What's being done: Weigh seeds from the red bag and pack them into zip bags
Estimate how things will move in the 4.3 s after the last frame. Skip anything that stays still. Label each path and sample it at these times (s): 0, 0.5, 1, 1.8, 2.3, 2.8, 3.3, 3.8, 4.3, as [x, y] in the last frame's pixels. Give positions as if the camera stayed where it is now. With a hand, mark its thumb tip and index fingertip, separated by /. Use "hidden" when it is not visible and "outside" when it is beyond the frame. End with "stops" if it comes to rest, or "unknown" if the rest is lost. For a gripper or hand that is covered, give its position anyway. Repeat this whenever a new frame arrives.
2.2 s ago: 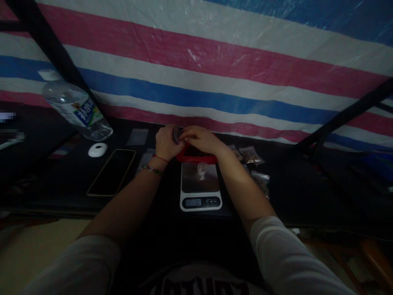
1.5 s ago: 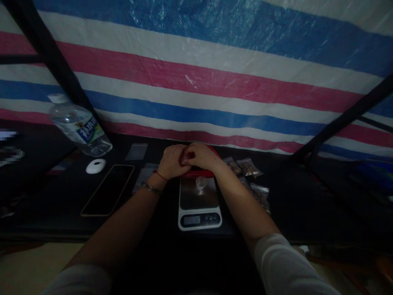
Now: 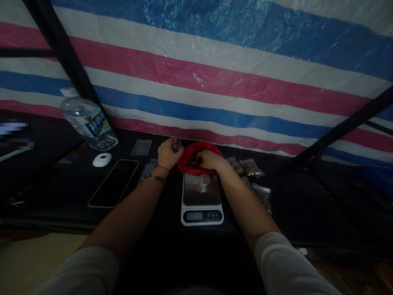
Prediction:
right hand: [203, 165]/[196, 162] [202, 162]/[197, 158] [201, 160]/[196, 159] [202, 164]/[197, 162] [203, 159]/[198, 159] [203, 178]/[199, 178] [203, 179]/[199, 180] [205, 180]/[198, 181] [206, 163]/[200, 161]

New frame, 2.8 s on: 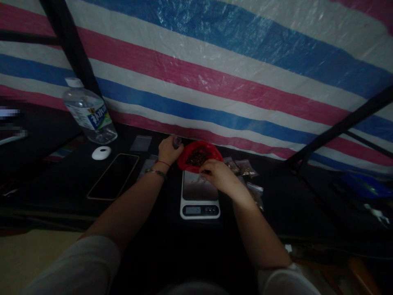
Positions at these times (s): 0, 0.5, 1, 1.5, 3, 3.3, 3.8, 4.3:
right hand: [203, 174]/[199, 174] [202, 176]/[198, 176] [205, 177]/[198, 177] [205, 161]/[199, 159] [201, 164]/[194, 163] [200, 164]/[195, 162] [201, 162]/[197, 161] [204, 163]/[201, 162]

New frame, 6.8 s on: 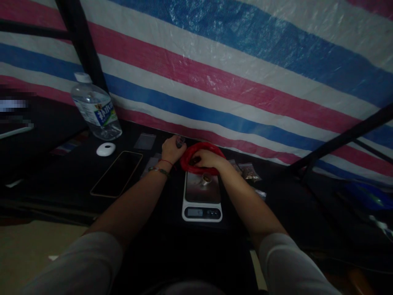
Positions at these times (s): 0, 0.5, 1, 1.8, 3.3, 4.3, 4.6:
small clear zip bag: [180, 142] [180, 142] [180, 141] [180, 141] [193, 150] [204, 163] [202, 160]
small clear plastic cup: [206, 180] [206, 180] [206, 180] [206, 180] [209, 178] [213, 162] [213, 160]
left hand: [184, 144]/[182, 140] [184, 144]/[182, 140] [184, 144]/[182, 140] [184, 144]/[182, 140] [199, 156]/[197, 143] [210, 170]/[209, 160] [208, 165]/[205, 159]
right hand: [197, 165]/[192, 163] [198, 162]/[192, 163] [209, 161]/[201, 161] [212, 175]/[205, 178] [208, 186]/[204, 174] [211, 167]/[210, 156] [214, 165]/[213, 152]

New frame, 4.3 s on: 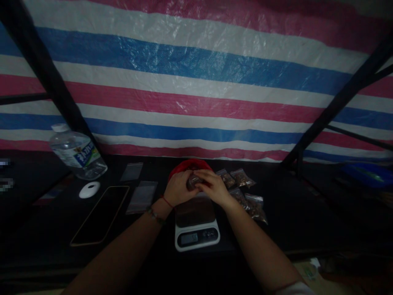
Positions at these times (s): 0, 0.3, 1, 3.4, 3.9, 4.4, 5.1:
small clear zip bag: [191, 181] [188, 179] [175, 173] hidden [168, 168] stops
small clear plastic cup: [198, 179] [197, 176] [197, 177] [190, 173] [193, 173] [195, 192] [192, 200]
left hand: [198, 187]/[196, 177] [195, 183]/[192, 177] [180, 176]/[176, 175] unknown
right hand: [197, 184]/[193, 174] [199, 182]/[195, 169] [201, 180]/[196, 181] [191, 179]/[187, 172] [194, 179]/[191, 168] [197, 199]/[191, 188] [193, 200]/[189, 185]

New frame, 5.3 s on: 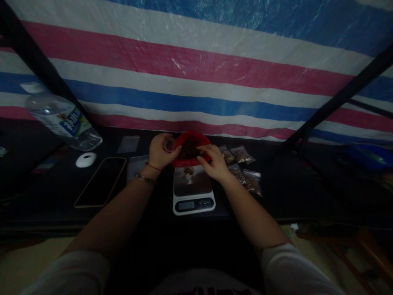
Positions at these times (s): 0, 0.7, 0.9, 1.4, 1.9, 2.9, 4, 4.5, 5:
small clear zip bag: [169, 145] [193, 163] [194, 161] [161, 139] [161, 140] [161, 140] [160, 139] [164, 140] [166, 143]
left hand: [180, 148]/[173, 138] [198, 165]/[200, 152] [199, 165]/[200, 151] [172, 140]/[165, 136] [170, 139]/[165, 137] [169, 139]/[164, 137] [169, 139]/[164, 137] [173, 141]/[167, 139] [175, 145]/[168, 137]
right hand: [197, 159]/[194, 150] [193, 161]/[190, 162] [193, 161]/[190, 159] [202, 153]/[193, 150] [182, 158]/[178, 155] [191, 160]/[189, 157] [201, 158]/[192, 157] [191, 174]/[186, 160] [189, 179]/[185, 169]

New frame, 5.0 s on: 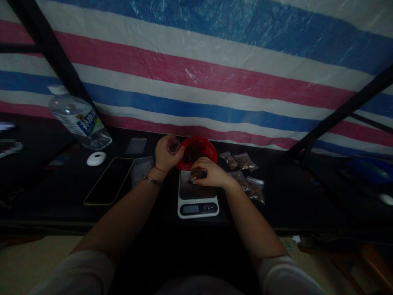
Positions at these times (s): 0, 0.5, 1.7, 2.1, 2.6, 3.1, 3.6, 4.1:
small clear zip bag: [174, 146] [194, 159] [180, 155] [175, 156] [187, 173] [210, 153] [202, 154] [196, 155]
small clear plastic cup: [196, 175] [207, 156] [196, 171] [194, 175] [196, 176] stops
left hand: [183, 148]/[176, 140] [202, 166]/[199, 157] [179, 144]/[186, 139] [170, 140]/[188, 144] [190, 159]/[204, 159] [197, 159]/[199, 156] [198, 160]/[196, 149] [198, 160]/[200, 153]
right hand: [195, 183]/[191, 173] [202, 164]/[206, 147] [198, 172]/[191, 158] [196, 175]/[192, 156] [199, 168]/[198, 169] [219, 150]/[216, 149] [211, 152]/[207, 151] [202, 156]/[201, 152]

